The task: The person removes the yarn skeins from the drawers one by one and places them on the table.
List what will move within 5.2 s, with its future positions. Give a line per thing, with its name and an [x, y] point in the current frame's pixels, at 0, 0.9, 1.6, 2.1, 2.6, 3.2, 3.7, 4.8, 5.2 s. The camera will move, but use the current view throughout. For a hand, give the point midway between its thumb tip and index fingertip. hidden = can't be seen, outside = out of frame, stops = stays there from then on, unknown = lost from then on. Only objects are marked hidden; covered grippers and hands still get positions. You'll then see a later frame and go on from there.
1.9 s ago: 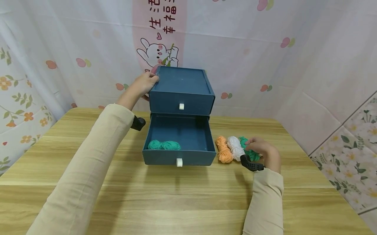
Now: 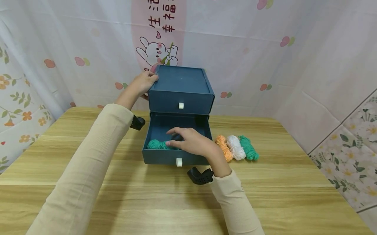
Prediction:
teal green yarn skein: [161, 145] [168, 143] [208, 120] [247, 122] [258, 134] [257, 146] [260, 148] stops
right hand: [168, 139] [176, 144] [217, 120] [256, 122] [265, 136] [268, 146] unknown

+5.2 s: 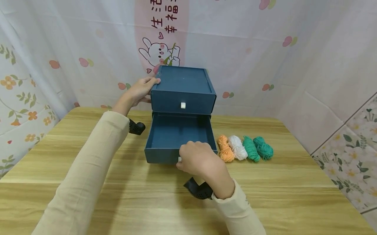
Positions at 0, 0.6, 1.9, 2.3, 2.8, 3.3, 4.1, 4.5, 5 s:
blue drawer with white knob: [181, 153] [181, 140] [181, 122] stops
blue drawer with white knob: hidden hidden [179, 136] [179, 136] [179, 137] [179, 137] [179, 147] [179, 154] [178, 167]
right hand: [184, 168] [187, 153] [183, 131] [182, 133] [183, 145] [183, 147] [184, 158] [183, 165] [182, 176]

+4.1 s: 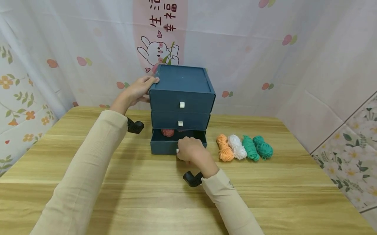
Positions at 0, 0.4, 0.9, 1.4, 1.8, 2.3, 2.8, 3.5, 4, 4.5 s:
blue drawer with white knob: [178, 146] [178, 153] [177, 166] [176, 172] stops
coral yarn skein: [167, 133] [167, 133] [167, 133] [167, 133] [167, 133] [161, 142] [163, 152] [163, 153] [167, 150] [190, 138]
right hand: [183, 157] [182, 164] [181, 176] [179, 182] [169, 152] [161, 155] [167, 157] [171, 157] [177, 155] [202, 141]

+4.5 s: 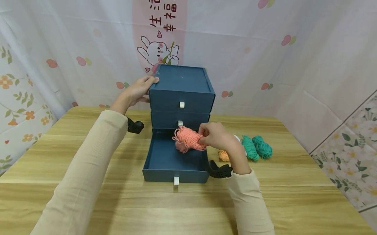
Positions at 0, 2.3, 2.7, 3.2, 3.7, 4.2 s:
coral yarn skein: [191, 139] [274, 148] stops
right hand: [202, 141] [287, 140] [260, 120] [203, 135] [189, 144] [188, 151]

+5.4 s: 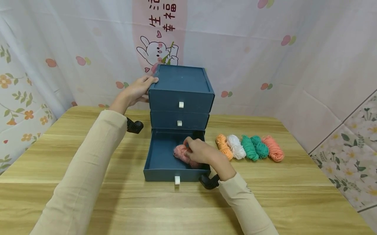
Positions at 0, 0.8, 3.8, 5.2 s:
pink yarn skein: [186, 155] [187, 152] [287, 152] [287, 152]
right hand: [187, 150] [192, 153] [296, 134] [179, 186]

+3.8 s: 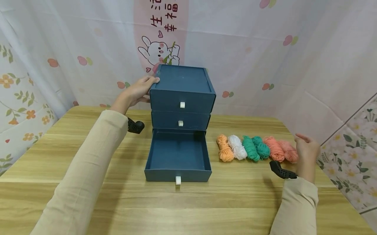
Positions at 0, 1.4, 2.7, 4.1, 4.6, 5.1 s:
blue drawer with white knob: [178, 172] [178, 172] [177, 165] [179, 145] [179, 139] [180, 136]
right hand: [298, 134] [180, 186] [181, 180] [182, 156] [180, 149] [180, 144]

